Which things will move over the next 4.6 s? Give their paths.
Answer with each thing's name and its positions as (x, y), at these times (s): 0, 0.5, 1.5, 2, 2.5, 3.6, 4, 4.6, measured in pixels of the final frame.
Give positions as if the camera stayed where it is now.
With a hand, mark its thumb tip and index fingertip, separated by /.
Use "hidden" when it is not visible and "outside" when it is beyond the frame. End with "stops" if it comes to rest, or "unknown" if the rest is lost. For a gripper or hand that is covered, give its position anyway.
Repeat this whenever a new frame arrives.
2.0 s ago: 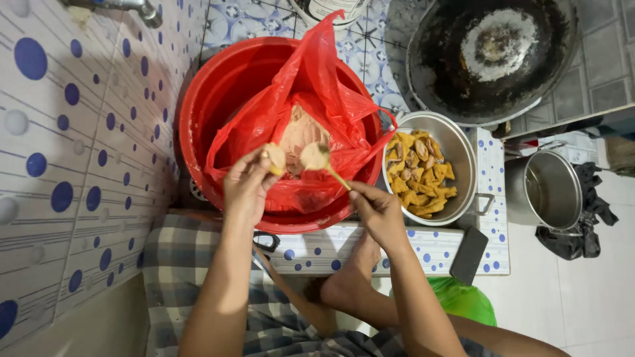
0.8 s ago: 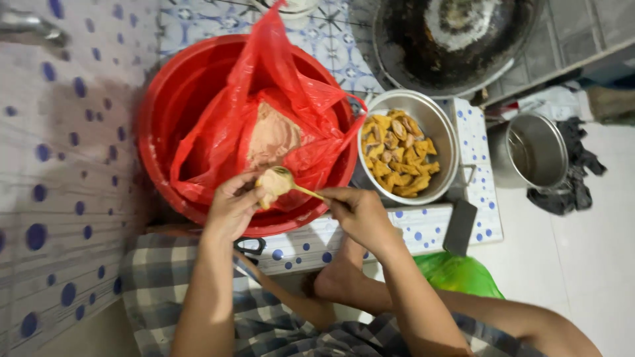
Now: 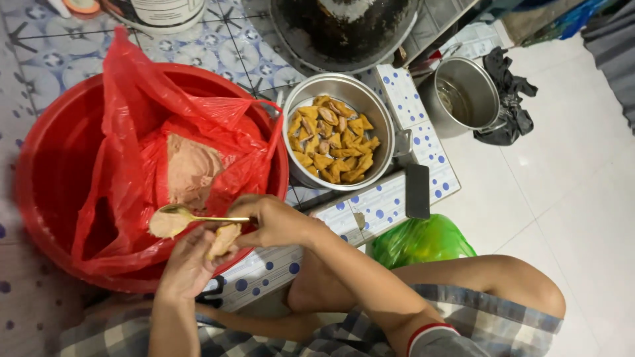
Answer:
gold metal spoon: (195, 218) (343, 60) (392, 99) (471, 129) (442, 137) (236, 177) (213, 184) (198, 163)
yellow fried tofu piece: (223, 240) (344, 84) hidden hidden hidden hidden hidden hidden
yellow fried tofu piece: hidden hidden hidden (335, 140) (316, 214) (247, 217) (224, 228) (167, 219)
left hand: (209, 235)/(223, 228) (194, 227)/(211, 215) (321, 184)/(316, 173) (349, 156)/(344, 148) (318, 211)/(317, 206) (251, 224)/(245, 212) (220, 223)/(217, 216) (165, 227)/(158, 216)
right hand: (234, 248)/(225, 230) (341, 91)/(347, 82) (391, 121)/(398, 131) (468, 159)/(466, 158) (440, 175)/(445, 174) (249, 223)/(250, 216) (231, 225)/(228, 215) (228, 175)/(223, 169)

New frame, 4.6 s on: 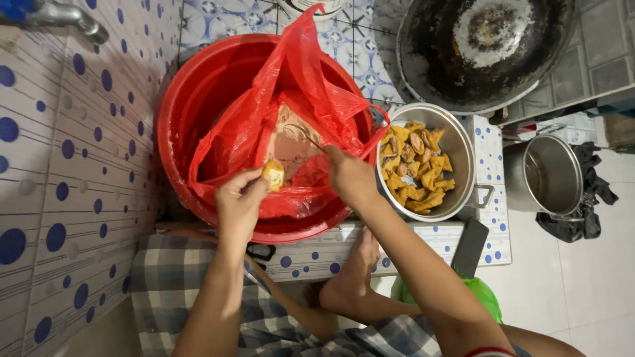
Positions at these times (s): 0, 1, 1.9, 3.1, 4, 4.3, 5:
gold metal spoon: (309, 139) (297, 155) (297, 175) (327, 172) (321, 216) (331, 190) (336, 197)
yellow fried tofu piece: (273, 176) (265, 171) (272, 175) (256, 163) (282, 181) (286, 184) (283, 179)
left hand: (269, 182)/(266, 169) (261, 175)/(254, 164) (267, 175)/(266, 169) (244, 166)/(246, 158) (278, 184)/(272, 168) (282, 186)/(277, 169) (278, 179)/(273, 166)
right hand: (330, 159)/(325, 153) (324, 159)/(325, 165) (320, 204)/(312, 189) (351, 201)/(339, 182) (350, 228)/(340, 224) (360, 206)/(349, 199) (371, 218)/(356, 205)

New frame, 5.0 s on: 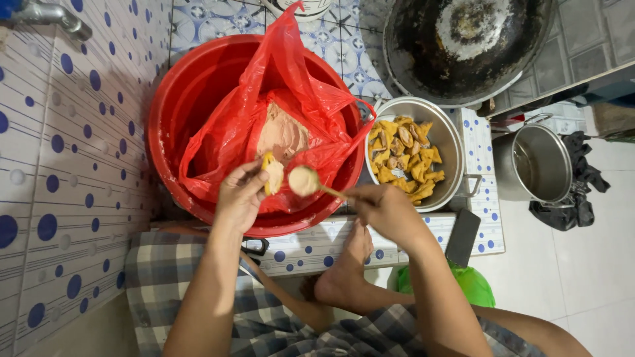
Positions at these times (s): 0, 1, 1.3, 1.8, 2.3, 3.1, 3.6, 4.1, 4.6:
gold metal spoon: (322, 188) (297, 186) (332, 162) (422, 145) (410, 148) (440, 128) (316, 153) (300, 154) (304, 152)
yellow fried tofu piece: (272, 174) (304, 214) (342, 188) (416, 162) hidden hidden hidden hidden hidden
yellow fried tofu piece: hidden hidden hidden hidden hidden (438, 152) (306, 194) (293, 185) (293, 187)
left hand: (267, 174)/(262, 162) (300, 205)/(304, 209) (291, 185)/(314, 199) (288, 192)/(300, 188) (288, 189)/(297, 182) (288, 192)/(299, 179) (310, 196)/(306, 173) (298, 185)/(291, 169) (295, 186)/(292, 174)
right hand: (357, 206)/(342, 195) (312, 226)/(307, 195) (343, 203)/(341, 185) (415, 165)/(417, 167) (407, 176)/(411, 172) (423, 163)/(430, 157) (310, 188)/(321, 185) (294, 192)/(296, 178) (300, 187)/(301, 183)

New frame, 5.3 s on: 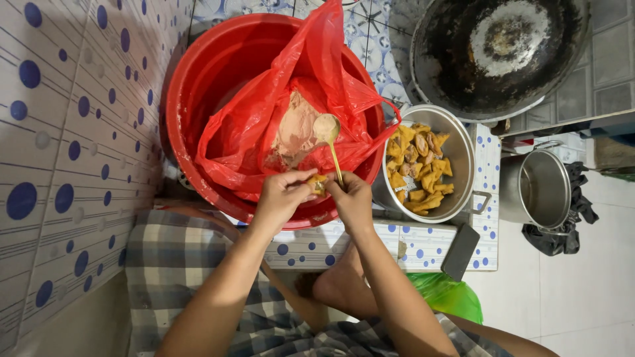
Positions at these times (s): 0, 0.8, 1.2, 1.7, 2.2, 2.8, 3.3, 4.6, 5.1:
gold metal spoon: (331, 147) (315, 145) (310, 150) (320, 149) (315, 165) (309, 173) (316, 177) (349, 181) (318, 182)
yellow fried tofu piece: (316, 184) (287, 163) (283, 158) (280, 156) (286, 159) (287, 162) (284, 163) (297, 166) (297, 168)
left hand: (317, 187)/(316, 172) (289, 168)/(281, 149) (283, 167)/(273, 145) (280, 164)/(270, 143) (287, 167)/(282, 151) (285, 170)/(287, 159) (275, 170)/(280, 160) (290, 169)/(283, 154) (290, 173)/(290, 161)
right hand: (323, 180)/(322, 177) (336, 162)/(333, 163) (329, 168)/(322, 164) (343, 164)/(336, 155) (334, 190)/(330, 177) (338, 201)/(327, 184) (343, 203)/(331, 187) (375, 206)/(365, 193) (339, 207)/(332, 192)

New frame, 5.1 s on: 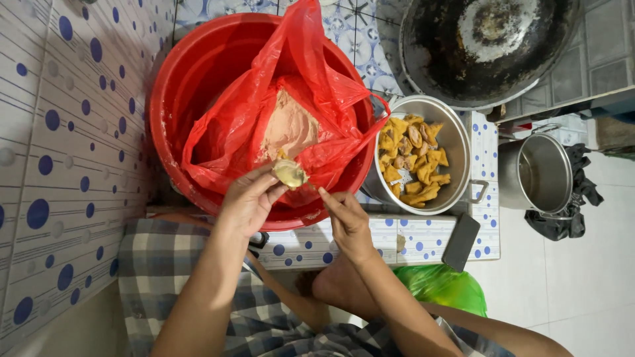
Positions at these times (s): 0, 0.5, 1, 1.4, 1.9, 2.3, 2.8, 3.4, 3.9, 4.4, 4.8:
gold metal spoon: (306, 181) (307, 190) (325, 166) (320, 179) (327, 190) (337, 175) (325, 185) (432, 173) (508, 165) (512, 164) (444, 154)
yellow fried tofu piece: (285, 169) (284, 173) (255, 154) (284, 170) (295, 192) (303, 201) (324, 211) (421, 184) hidden hidden hidden
left hand: (277, 174)/(277, 162) (272, 176)/(277, 171) (243, 159)/(248, 150) (280, 171)/(280, 152) (294, 195)/(298, 177) (300, 200)/(308, 187) (310, 200)/(323, 202) (300, 192)/(312, 188) (398, 188)/(397, 180) (398, 188)/(399, 163) (418, 171)/(419, 164)
right hand: (329, 205)/(321, 191) (330, 211)/(320, 196) (346, 193)/(339, 178) (347, 201)/(339, 189) (365, 207)/(351, 197) (346, 209)/(348, 178) (336, 219)/(339, 206) (419, 189)/(423, 189) (484, 179)/(486, 177) (489, 178)/(491, 175) (429, 180)/(434, 168)

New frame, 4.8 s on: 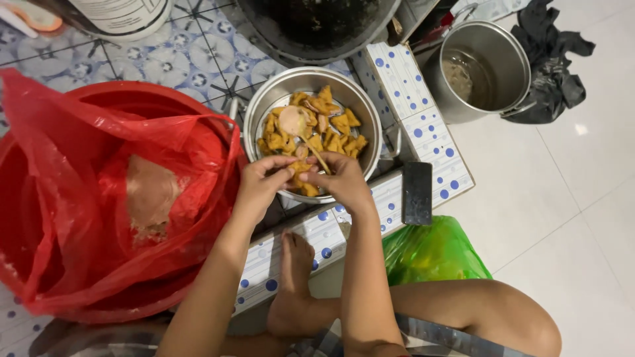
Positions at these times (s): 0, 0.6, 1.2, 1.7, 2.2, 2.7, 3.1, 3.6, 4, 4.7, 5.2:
gold metal spoon: (306, 141) (244, 154) (178, 199) (138, 190) (167, 169) (151, 202) (151, 206) (145, 234) (157, 235) (160, 231) (133, 260)
yellow fried tofu piece: (301, 169) (248, 186) (189, 238) (107, 245) (57, 248) (63, 245) (67, 245) (100, 239) (107, 242) (65, 242) (95, 242)
left hand: (295, 169)/(296, 159) (263, 202)/(242, 180) (188, 240)/(184, 225) (100, 247)/(99, 236) (59, 254)/(48, 248) (61, 251)/(54, 243) (60, 247)/(62, 238) (86, 246)/(88, 239) (88, 248)/(92, 247) (54, 252)/(56, 248) (97, 256)/(90, 242)
right hand: (301, 178)/(307, 159) (244, 191)/(250, 178) (188, 237)/(190, 224) (163, 203)/(156, 195) (182, 181)/(177, 170) (177, 196)/(181, 196) (183, 214)/(175, 209) (191, 251)/(161, 240) (201, 258)/(180, 238) (197, 251)/(174, 242) (169, 271)/(151, 264)

